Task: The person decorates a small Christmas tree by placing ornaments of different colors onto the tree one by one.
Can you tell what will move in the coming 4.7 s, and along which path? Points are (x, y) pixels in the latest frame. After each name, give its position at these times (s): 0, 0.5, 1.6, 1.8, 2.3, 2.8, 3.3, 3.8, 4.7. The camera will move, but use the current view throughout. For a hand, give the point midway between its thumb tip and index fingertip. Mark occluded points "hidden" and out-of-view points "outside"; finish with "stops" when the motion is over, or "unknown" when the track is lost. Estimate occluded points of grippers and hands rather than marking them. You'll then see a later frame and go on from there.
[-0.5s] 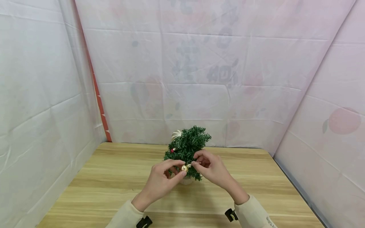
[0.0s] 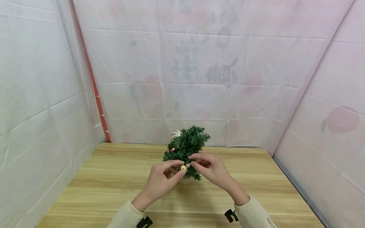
small gold ball ornament: (183, 168) (184, 169) (188, 172) (187, 171) (192, 175) (194, 173) stops
left hand: (188, 170) (188, 171) (188, 172) (188, 171) (195, 170) (196, 169) (195, 169) (197, 168) (197, 165)

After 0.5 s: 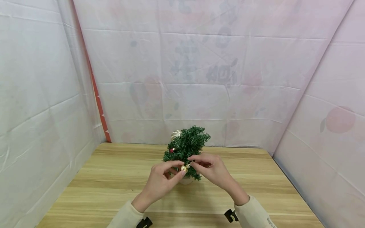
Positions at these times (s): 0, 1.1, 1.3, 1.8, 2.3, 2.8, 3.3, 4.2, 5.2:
small gold ball ornament: (184, 168) (188, 172) (187, 171) (192, 175) (194, 173) (193, 172) (195, 171) stops
left hand: (189, 170) (188, 172) (189, 171) (195, 170) (196, 168) (195, 169) (197, 168) (197, 165) (199, 162)
right hand: (194, 164) (194, 167) (194, 168) (194, 168) (195, 167) (196, 167) (197, 166) (199, 164) (202, 163)

